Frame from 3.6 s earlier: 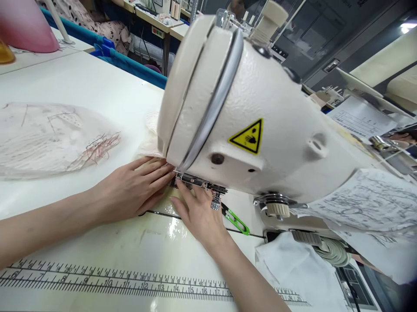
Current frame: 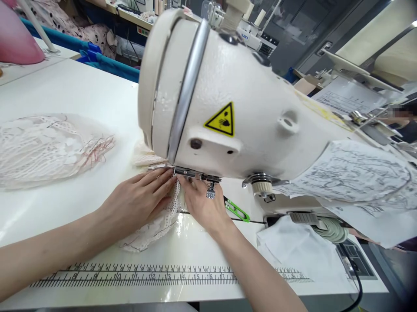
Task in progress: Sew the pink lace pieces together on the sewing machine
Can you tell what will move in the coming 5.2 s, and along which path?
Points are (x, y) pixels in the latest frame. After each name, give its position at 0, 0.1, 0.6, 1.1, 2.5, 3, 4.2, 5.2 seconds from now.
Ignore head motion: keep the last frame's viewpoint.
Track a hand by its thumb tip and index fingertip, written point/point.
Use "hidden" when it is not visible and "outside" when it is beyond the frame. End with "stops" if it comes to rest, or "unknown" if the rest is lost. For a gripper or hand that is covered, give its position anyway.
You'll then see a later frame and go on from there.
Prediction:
pale pink lace piece: (155, 218) (156, 220) (149, 203) (154, 192) (154, 185) (155, 183) (154, 176) (152, 170)
left hand: (171, 196)/(177, 179) (172, 195)/(177, 179) (134, 252)/(146, 243) (167, 209)/(162, 207) (154, 208)/(172, 194) (161, 206)/(175, 192) (143, 193)/(166, 184) (159, 199)/(174, 183)
right hand: (191, 187)/(178, 174) (191, 187)/(180, 175) (189, 201)/(176, 207) (178, 203)/(172, 206) (175, 203)/(169, 205) (183, 197)/(175, 200) (172, 191)/(165, 197) (183, 186)/(174, 186)

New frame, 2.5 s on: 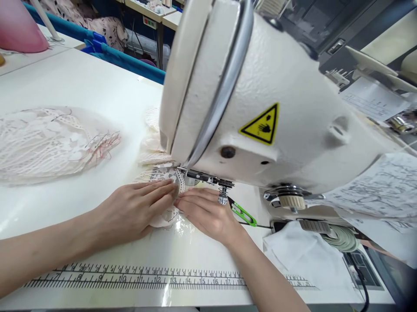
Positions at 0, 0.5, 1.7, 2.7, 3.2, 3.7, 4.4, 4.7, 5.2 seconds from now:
pale pink lace piece: (163, 186) (164, 185) (162, 176) (161, 170) (160, 167) (161, 167) (162, 167) (161, 164) (160, 161)
left hand: (161, 209)/(179, 195) (168, 208)/(182, 193) (149, 193)/(173, 184) (166, 200)/(181, 183) (160, 194)/(184, 187) (160, 192)/(181, 188) (151, 191)/(179, 184) (154, 188)/(175, 181) (163, 195)/(175, 179)
right hand: (183, 205)/(176, 206) (191, 199)/(182, 202) (180, 193)/(172, 198) (191, 187)/(181, 187) (192, 186)/(182, 183) (183, 190)/(175, 192) (174, 195)/(167, 201) (176, 193)/(168, 199) (181, 193)/(175, 197)

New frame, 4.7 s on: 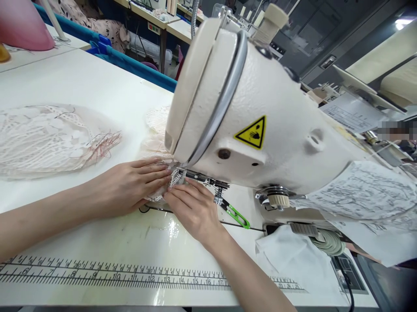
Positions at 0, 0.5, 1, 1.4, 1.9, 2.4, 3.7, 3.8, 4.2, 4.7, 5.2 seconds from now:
pale pink lace piece: (160, 165) (159, 162) (158, 159) (159, 159) (158, 159) (158, 157) (159, 155) (158, 155) (158, 155) (159, 156) (156, 153)
left hand: (152, 187)/(173, 182) (161, 194)/(172, 179) (166, 194)/(174, 178) (166, 192)/(181, 184) (155, 189)/(177, 183) (154, 186)/(174, 179) (171, 196)/(179, 183) (172, 197)/(178, 183) (173, 196)/(179, 181) (171, 194)/(177, 183) (172, 192)/(175, 179)
right hand: (174, 192)/(165, 199) (178, 193)/(172, 197) (186, 189)/(177, 191) (190, 186)/(181, 187) (180, 192)/(174, 191) (178, 193)/(171, 186) (182, 189)/(182, 185) (182, 188)/(182, 186) (184, 187)/(184, 183) (183, 188)/(183, 180) (178, 190)/(179, 178)

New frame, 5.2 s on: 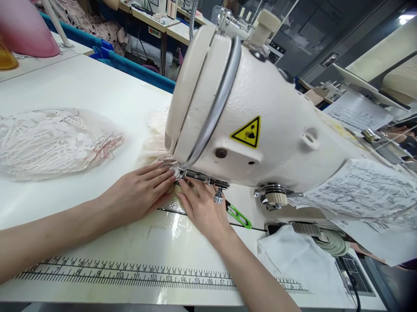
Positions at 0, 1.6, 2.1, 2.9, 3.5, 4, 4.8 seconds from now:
pale pink lace piece: (55, 144) (57, 192) (165, 228) (159, 206) (157, 203) (158, 188) (165, 180)
left hand: (173, 192)/(176, 179) (87, 170)/(105, 163) (175, 225)/(177, 212) (168, 192)/(179, 180) (166, 190)/(180, 179) (145, 234)/(174, 210) (158, 185)/(162, 196)
right hand: (179, 191)/(180, 179) (188, 189)/(186, 183) (197, 197)/(182, 199) (192, 196)/(177, 189) (191, 195)/(177, 188) (194, 195)/(178, 185) (186, 193)/(178, 183)

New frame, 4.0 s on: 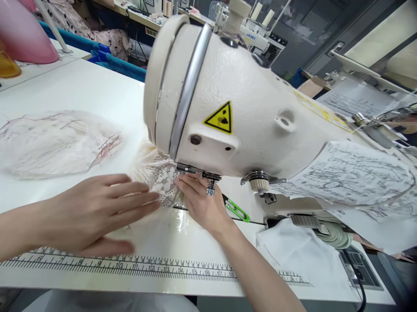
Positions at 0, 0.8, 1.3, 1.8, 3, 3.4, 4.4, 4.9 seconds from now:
pale pink lace piece: (155, 184) (162, 176) (161, 171) (161, 170) (159, 170) (159, 167) (159, 161) (159, 159)
left hand: (142, 227)/(169, 203) (154, 181)/(160, 192) (158, 186)/(179, 181) (158, 187)/(179, 179) (156, 184)/(173, 180) (155, 181)/(170, 176) (162, 188)/(173, 176) (164, 188)/(174, 176)
right hand: (191, 191)/(175, 181) (183, 188)/(174, 179) (179, 191)/(171, 191) (181, 190)/(171, 191) (177, 187)/(169, 187) (175, 189)/(167, 187) (182, 185)/(174, 184) (184, 182)/(178, 182)

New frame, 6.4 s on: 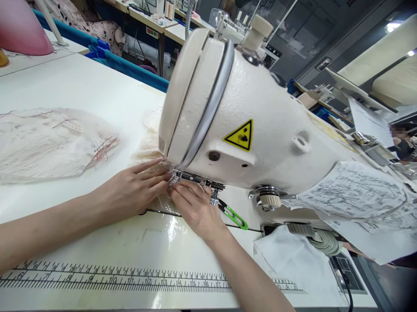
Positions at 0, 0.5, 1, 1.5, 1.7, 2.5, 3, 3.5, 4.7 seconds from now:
pale pink lace piece: (157, 167) (159, 171) (157, 167) (157, 166) (156, 165) (155, 164) (153, 161) (154, 158) (152, 157)
left hand: (159, 187)/(168, 188) (159, 193)/(160, 196) (160, 194)/(150, 203) (155, 201)/(174, 183) (156, 202)/(175, 184) (155, 199)/(176, 183) (160, 198)/(177, 185) (163, 199)/(179, 186) (160, 187)/(168, 180)
right hand: (179, 192)/(171, 191) (177, 193)/(171, 195) (159, 203)/(159, 209) (165, 202)/(158, 209) (166, 201)/(160, 209) (171, 200)/(165, 207) (178, 197)/(172, 202) (186, 191)/(179, 192) (172, 198)/(171, 191)

